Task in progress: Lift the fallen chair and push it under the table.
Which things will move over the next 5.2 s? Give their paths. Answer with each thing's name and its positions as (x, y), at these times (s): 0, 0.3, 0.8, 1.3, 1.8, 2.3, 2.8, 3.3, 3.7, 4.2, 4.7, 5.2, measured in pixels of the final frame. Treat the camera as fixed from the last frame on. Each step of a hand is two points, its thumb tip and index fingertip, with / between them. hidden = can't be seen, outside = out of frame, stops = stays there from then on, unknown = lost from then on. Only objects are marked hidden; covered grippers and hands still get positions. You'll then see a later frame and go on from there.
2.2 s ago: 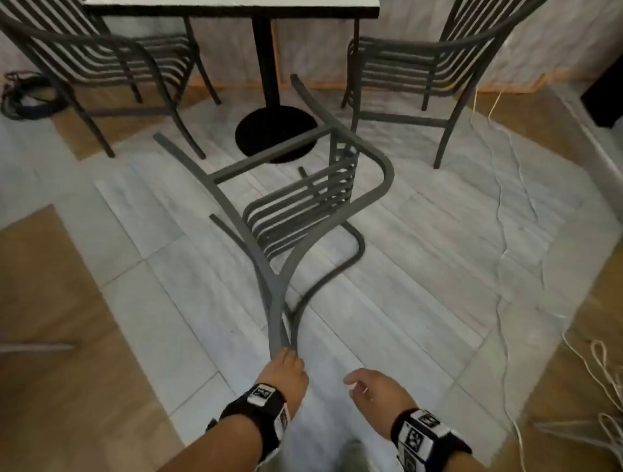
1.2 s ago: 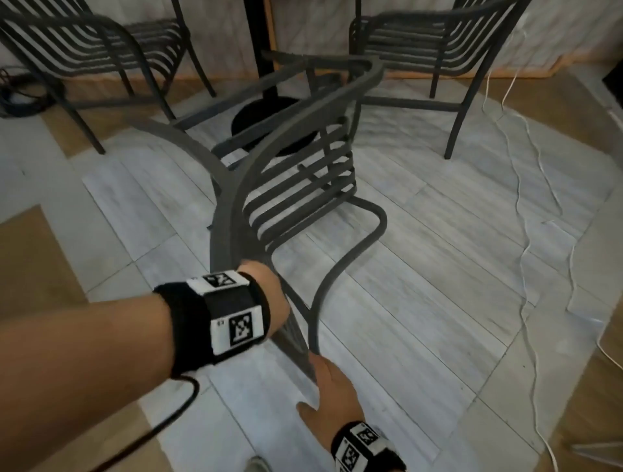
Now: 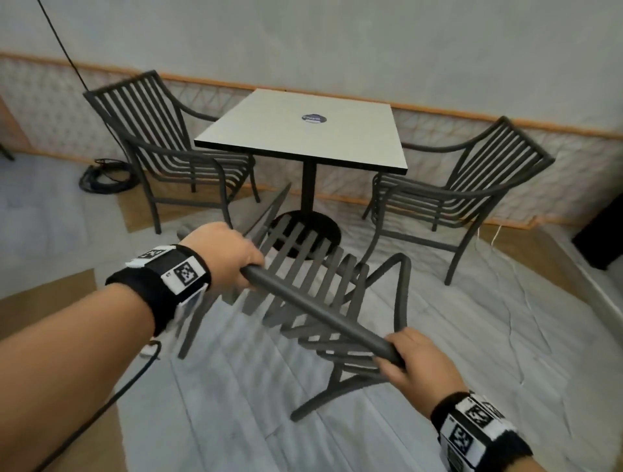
dark gray slatted armchair: (302, 302) (278, 304) (254, 314) (257, 312) (278, 274) (287, 236) (289, 217) (290, 215) (290, 220) (293, 220) (286, 221) (284, 226)
left hand: (256, 281)/(256, 275) (196, 303)/(195, 301) (147, 312)/(145, 312) (170, 313)/(180, 316) (211, 260)/(220, 260) (237, 209)/(241, 211) (243, 184)/(250, 186) (242, 177)/(248, 182) (246, 180)/(251, 185) (250, 180)/(252, 180) (214, 187)/(225, 160) (130, 159)/(143, 153)
right hand: (375, 359)/(379, 355) (322, 339)/(329, 328) (258, 334)/(268, 321) (293, 334)/(299, 329) (315, 272)/(316, 269) (322, 218)/(322, 216) (318, 195)/(320, 193) (316, 191)/(318, 190) (321, 194)/(323, 193) (327, 194)/(329, 192) (299, 188)/(301, 183) (169, 167)/(172, 160)

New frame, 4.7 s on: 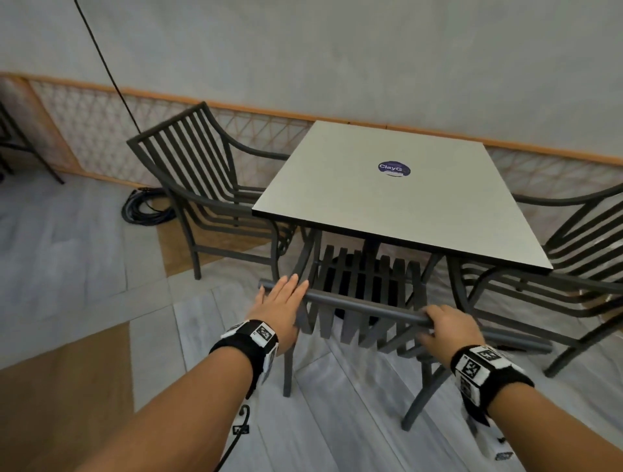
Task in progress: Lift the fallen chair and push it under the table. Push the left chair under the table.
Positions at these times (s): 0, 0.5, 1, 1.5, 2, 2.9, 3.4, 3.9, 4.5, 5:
dark gray slatted armchair: (358, 309) (368, 325) stops
dark gray slatted armchair: (216, 200) (216, 200) (216, 200) (216, 200) hidden hidden (225, 183) (229, 194) (235, 206) (239, 213)
left hand: (290, 322)/(305, 277) (175, 278)/(191, 260) unknown
right hand: (418, 331)/(418, 317) (227, 288)/(230, 272) unknown

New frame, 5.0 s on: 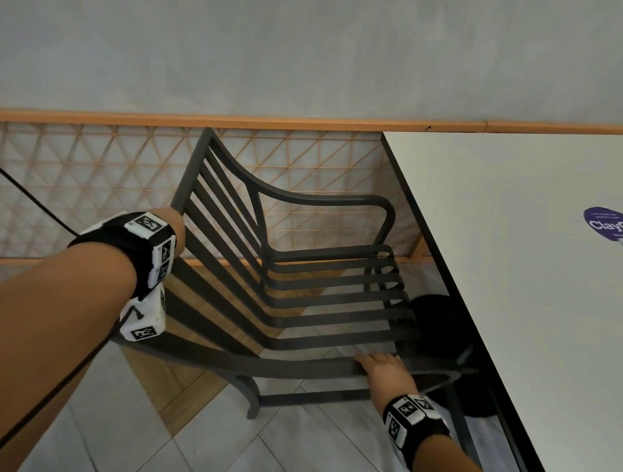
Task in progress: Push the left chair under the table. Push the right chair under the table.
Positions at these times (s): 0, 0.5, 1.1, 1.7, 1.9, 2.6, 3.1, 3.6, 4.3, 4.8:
dark gray slatted armchair: (271, 302) (383, 391) stops

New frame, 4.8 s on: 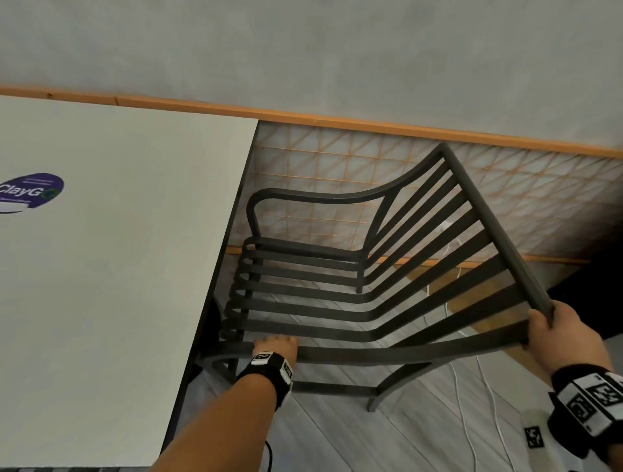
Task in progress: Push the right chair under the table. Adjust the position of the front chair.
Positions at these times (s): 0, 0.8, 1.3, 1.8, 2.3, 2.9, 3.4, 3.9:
dark gray slatted armchair: outside outside outside outside outside (23, 463) (61, 435) (58, 436)
left hand: (284, 356)/(288, 339) (272, 356)/(279, 344) (275, 351)/(278, 338) (261, 326)/(270, 305) outside unknown
right hand: (531, 309)/(536, 313) (513, 304)/(520, 303) (513, 302)/(520, 301) (440, 346)/(435, 324) outside unknown

